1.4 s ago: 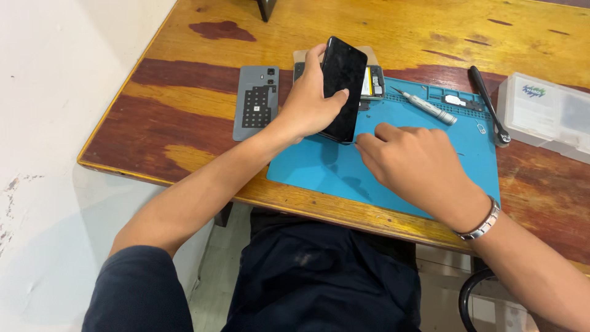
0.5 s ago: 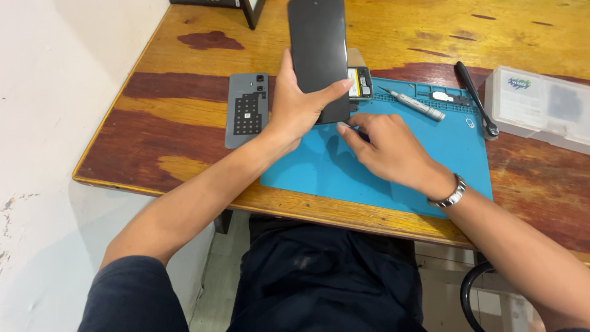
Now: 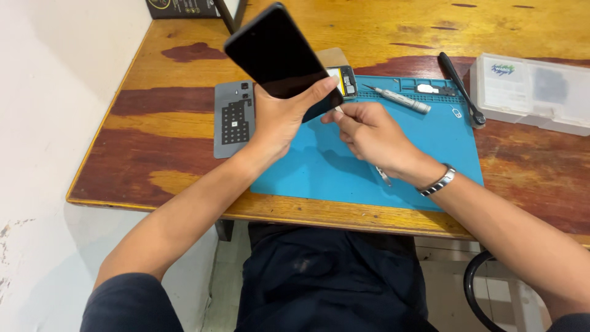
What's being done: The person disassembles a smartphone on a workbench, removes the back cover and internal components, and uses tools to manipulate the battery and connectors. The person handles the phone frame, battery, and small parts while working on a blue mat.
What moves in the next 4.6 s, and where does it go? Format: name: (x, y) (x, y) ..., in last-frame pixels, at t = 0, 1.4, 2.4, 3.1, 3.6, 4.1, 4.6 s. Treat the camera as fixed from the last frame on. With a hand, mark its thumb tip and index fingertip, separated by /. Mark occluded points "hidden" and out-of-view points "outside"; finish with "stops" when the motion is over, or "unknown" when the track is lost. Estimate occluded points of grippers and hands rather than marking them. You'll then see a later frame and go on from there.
black smartphone: (284, 65) (301, 106) (295, 72) (292, 71) (299, 86) (304, 91) (301, 85)
metal pry tool with dark blue grip: (363, 148) (376, 101) (367, 142) (367, 141) (354, 143) (355, 146) (359, 131)
left hand: (331, 82)/(323, 78) (337, 100)/(314, 108) (332, 87)/(321, 82) (329, 87)/(318, 82) (318, 110)/(311, 85) (324, 118)/(323, 90) (320, 85)/(321, 75)
right hand: (334, 113)/(322, 126) (354, 85)/(374, 95) (343, 108)/(336, 119) (339, 106)/(335, 122) (337, 132)/(337, 141) (336, 152)/(330, 155) (350, 131)/(342, 131)

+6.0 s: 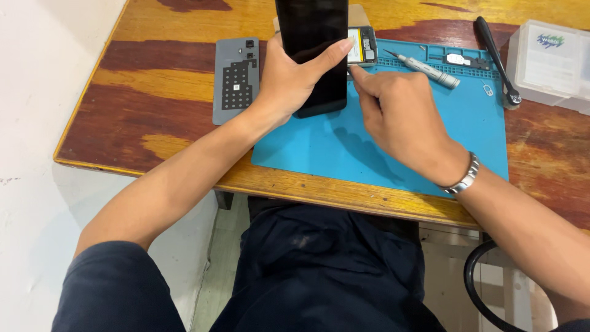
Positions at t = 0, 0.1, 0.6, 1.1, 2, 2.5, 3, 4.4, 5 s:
black smartphone: (315, 48) (316, 48) (309, 38) (320, 58) (339, 91) (354, 88) (380, 82) (373, 102) (370, 98)
metal pry tool with dark blue grip: (385, 100) (383, 102) (379, 109) (379, 97) (401, 90) (446, 83) (490, 44) (481, 77) (485, 70)
left hand: (346, 49)/(338, 40) (348, 48)/(341, 42) (341, 33)/(335, 32) (320, 32)/(344, 43) outside/(337, 35) (333, 5)/(363, 42) (390, 37)/(384, 20) (391, 121)/(399, 89) (390, 113)/(395, 87)
right hand: (358, 87)/(352, 75) (359, 89)/(352, 78) (355, 95)/(348, 89) (354, 129)/(345, 69) (394, 83)/(366, 85) (396, 72)/(387, 68) (438, 44)/(430, 46) (426, 71)/(420, 88) (430, 64)/(416, 72)

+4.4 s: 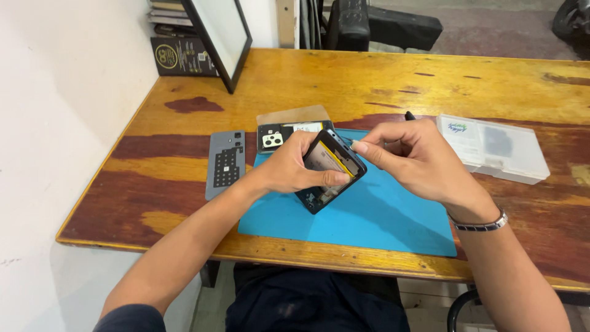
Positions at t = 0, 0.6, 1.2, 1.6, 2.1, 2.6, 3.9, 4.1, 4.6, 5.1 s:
black smartphone: (330, 170) (328, 167) (332, 171) (323, 171) (323, 178) (336, 183) (314, 177) stops
metal pry tool with dark blue grip: (395, 151) (397, 147) (400, 153) (404, 166) (398, 174) (407, 178) (399, 152) (400, 154) (398, 154) (378, 164)
left hand: (344, 182)/(348, 160) (343, 177)/(345, 159) (348, 183)/(352, 163) (337, 180)/(339, 166) (336, 191)/(330, 182) (348, 199)/(340, 187) (330, 168)/(333, 167) (326, 162)/(331, 165) (325, 158)/(330, 164) (339, 155)/(344, 164)
right hand: (360, 149)/(359, 159) (361, 144)/(355, 149) (366, 150)/(358, 144) (369, 175)/(354, 165) (362, 182)/(347, 176) (373, 184)/(359, 169) (332, 194)/(350, 151) (327, 191)/(348, 150) (325, 189)/(351, 150) (348, 177)/(360, 177)

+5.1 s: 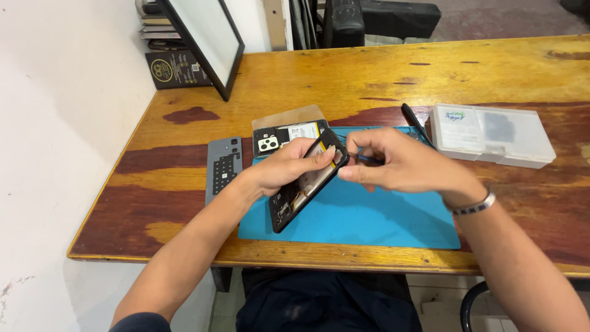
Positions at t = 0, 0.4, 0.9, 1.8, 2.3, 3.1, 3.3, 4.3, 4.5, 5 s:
black smartphone: (309, 180) (308, 178) (307, 180) (303, 179) (309, 178) (309, 162) (306, 158) (305, 155) (305, 153) (299, 151)
metal pry tool with dark blue grip: (371, 160) (382, 163) (370, 158) (382, 148) (382, 157) (367, 161) (363, 163) (363, 163) (364, 163) (360, 167)
left hand: (332, 153)/(339, 162) (331, 141)/(334, 166) (328, 144)/(342, 159) (325, 134)/(327, 157) (325, 127)/(326, 155) (318, 122)/(328, 140) (311, 116)/(324, 135) (307, 112)/(322, 129) (307, 111)/(322, 129) (301, 108)/(316, 127)
right hand: (341, 175)/(355, 173) (359, 139)/(349, 170) (339, 169)/(344, 176) (331, 154)/(361, 149) (335, 142)/(356, 146) (315, 218)/(339, 148) (303, 222)/(332, 151) (295, 216)/(332, 156) (295, 216)/(332, 155) (293, 212)/(330, 160)

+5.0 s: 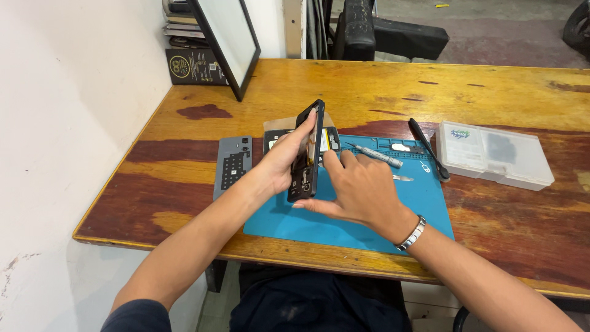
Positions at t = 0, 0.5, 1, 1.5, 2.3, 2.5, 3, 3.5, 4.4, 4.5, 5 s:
metal pry tool with dark blue grip: (365, 172) (368, 172) (365, 176) (367, 174) (364, 178) (361, 174) (352, 168) (354, 168) (349, 173) (350, 173) (348, 179)
left hand: (312, 112)/(325, 131) (316, 114)/(328, 132) (309, 109)/(322, 130) (310, 111)/(326, 129) (306, 107)/(321, 128) (312, 111)/(327, 131) (315, 114)/(328, 135) (315, 114)/(323, 134) (309, 109)/(320, 125) (309, 110)/(319, 125) (305, 106)/(312, 125)
right hand: (297, 210)/(336, 163) (297, 211)/(341, 169) (297, 206)/(338, 175) (296, 206)/(341, 167) (298, 209)/(335, 179) (318, 174)/(329, 172) (325, 161)/(320, 153) (325, 164)/(318, 154) (322, 170)/(316, 162) stops

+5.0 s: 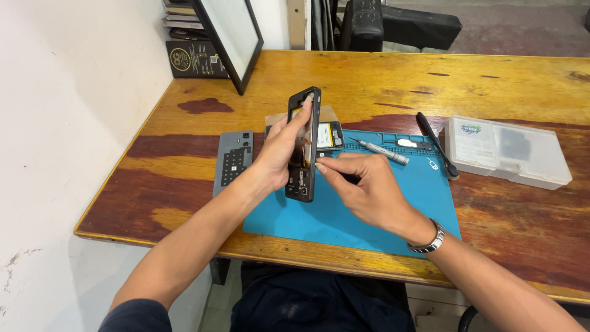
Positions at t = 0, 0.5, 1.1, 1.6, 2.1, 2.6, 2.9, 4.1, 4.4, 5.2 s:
black smartphone: (303, 146) (296, 138) (297, 138) (297, 138) (299, 139) (301, 138) (301, 139) (301, 139) (302, 141) (302, 129)
metal pry tool with dark blue grip: (352, 177) (349, 183) (360, 180) (363, 183) (370, 183) (344, 185) (346, 184) (368, 176) (372, 176) (385, 164)
left hand: (307, 100)/(315, 120) (291, 94)/(306, 107) (295, 91)/(307, 112) (291, 94)/(310, 110) (284, 98)/(307, 114) (294, 92)/(312, 122) (295, 97)/(318, 114) (291, 94)/(316, 112) (288, 103)/(313, 116) (290, 106)/(299, 104)
right hand: (322, 171)/(316, 161) (318, 177)/(311, 165) (301, 201)/(313, 160) (305, 189)/(315, 164) (306, 184)/(324, 180) (315, 183)/(313, 178) (315, 183)/(313, 182) (312, 202)/(324, 170) (313, 185)/(327, 165) (313, 187)/(349, 154)

